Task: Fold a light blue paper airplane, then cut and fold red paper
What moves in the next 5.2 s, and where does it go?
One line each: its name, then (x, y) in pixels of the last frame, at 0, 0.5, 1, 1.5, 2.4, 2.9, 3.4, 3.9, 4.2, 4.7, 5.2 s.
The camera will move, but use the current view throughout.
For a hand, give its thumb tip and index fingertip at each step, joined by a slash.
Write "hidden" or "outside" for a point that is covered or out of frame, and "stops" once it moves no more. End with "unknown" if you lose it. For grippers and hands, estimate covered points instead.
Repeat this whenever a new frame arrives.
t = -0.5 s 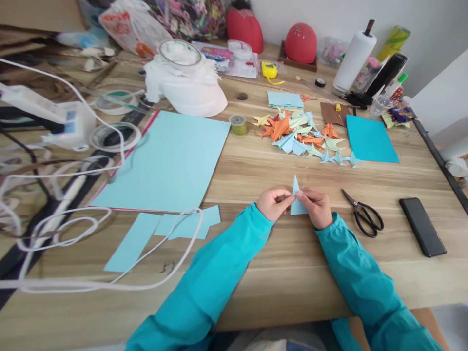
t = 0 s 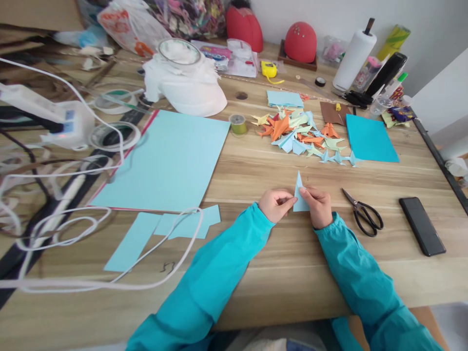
left hand: (300, 199)/(294, 208) (299, 208)/(294, 214) (296, 193)/(293, 198) (297, 198)/(295, 204) (298, 195)/(295, 193) (291, 186)/(286, 186) (292, 188)/(288, 189) (294, 194)/(288, 196) (298, 198)/(293, 201) (297, 198)/(297, 201) (296, 197)/(297, 200)
right hand: (300, 191)/(298, 201) (310, 184)/(302, 191) (298, 192)/(293, 199) (301, 191)/(301, 191) (299, 191)/(300, 191) (302, 190)/(303, 189) (297, 194)/(299, 199) (308, 186)/(297, 196) (300, 193)/(302, 196) (298, 196)/(299, 200) (300, 193)/(298, 195)

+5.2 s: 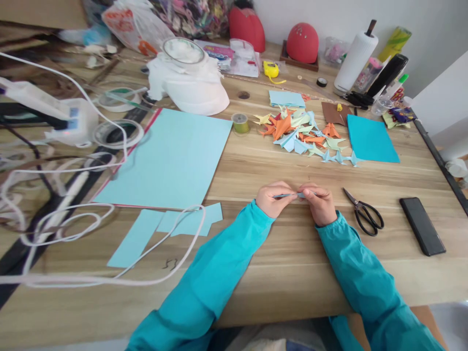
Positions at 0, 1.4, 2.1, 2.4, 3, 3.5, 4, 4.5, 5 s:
light blue paper airplane: (300, 195) (296, 190) (301, 181) (301, 188) (306, 191) stops
left hand: (298, 196)/(299, 199) (295, 191)/(292, 193) (293, 191)/(291, 185) (293, 193)/(291, 191) (300, 196)/(296, 191) (300, 197)/(295, 192) (300, 196)/(296, 191) (300, 194)/(298, 190) (295, 196)/(294, 191)
right hand: (303, 191)/(300, 194) (291, 200)/(292, 201) (299, 192)/(298, 190) (296, 198)/(303, 184) (299, 190)/(300, 198) (297, 195)/(296, 195) stops

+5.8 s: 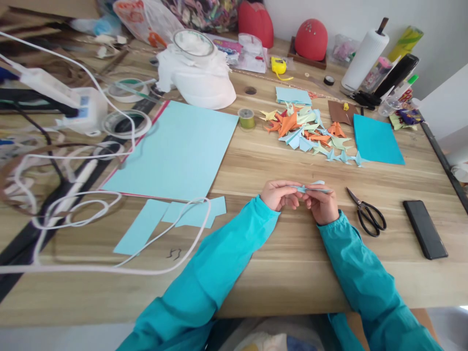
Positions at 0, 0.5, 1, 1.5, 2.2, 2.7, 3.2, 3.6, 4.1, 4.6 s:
left hand: (299, 191)/(303, 187) (296, 191)/(302, 187) (299, 189)/(301, 184) (294, 188)/(301, 184) (304, 191)/(304, 187) (302, 193)/(303, 188) (306, 190)/(302, 199) (305, 194)/(299, 201) (303, 188)/(295, 196) (303, 193)/(295, 199)
right hand: (306, 191)/(306, 188) (307, 191)/(307, 188) (309, 190)/(309, 187) (308, 191)/(308, 186) (307, 191)/(307, 187) (305, 193)/(305, 189) (304, 196)/(305, 194) (303, 200)/(303, 197) (322, 184)/(321, 165) (302, 200)/(308, 173)

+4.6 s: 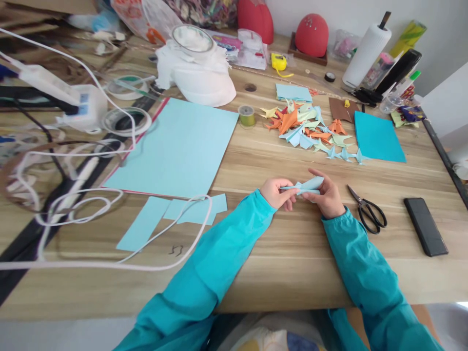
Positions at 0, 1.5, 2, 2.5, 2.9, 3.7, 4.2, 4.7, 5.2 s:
left hand: (303, 190)/(295, 196) (305, 197)/(299, 199) (306, 191)/(299, 198) (306, 192)/(301, 197) (306, 190)/(299, 196) (304, 196)/(298, 202) (304, 194)/(298, 198) (303, 182)/(298, 192) (299, 179)/(293, 181)
right hand: (302, 197)/(309, 170) (302, 195)/(304, 186) (301, 196)/(304, 188) (303, 193)/(305, 185) (301, 195)/(304, 186) (300, 196)/(304, 190) (305, 189)/(303, 186) (304, 189)/(305, 183) (299, 193)/(299, 193)

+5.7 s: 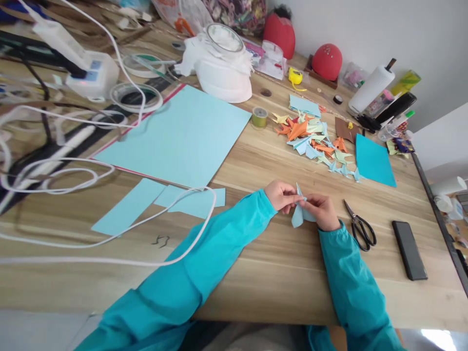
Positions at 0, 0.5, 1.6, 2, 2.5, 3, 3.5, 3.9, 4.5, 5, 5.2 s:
left hand: (308, 198)/(296, 204) (308, 199)/(298, 204) (311, 194)/(299, 205) (309, 188)/(299, 202) (310, 193)/(300, 199) (306, 185)/(301, 197) (305, 186)/(297, 197) (307, 188)/(297, 199) (310, 194)/(299, 203) (312, 196)/(303, 203) (310, 192)/(299, 203)

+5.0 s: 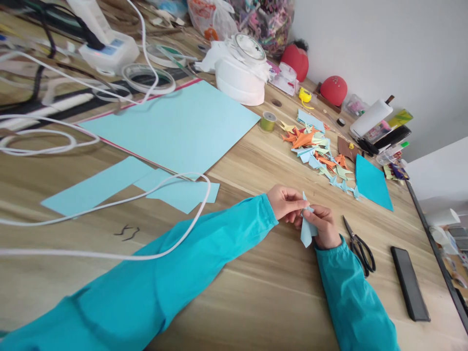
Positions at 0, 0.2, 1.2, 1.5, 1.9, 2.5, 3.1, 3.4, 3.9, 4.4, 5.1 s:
left hand: (315, 203)/(304, 211) (313, 199)/(300, 210) (310, 191)/(301, 202) (305, 190)/(299, 203) (305, 190)/(301, 200) (301, 188)/(298, 200) (310, 196)/(301, 207) (307, 194)/(301, 206) (318, 208)/(302, 213) stops

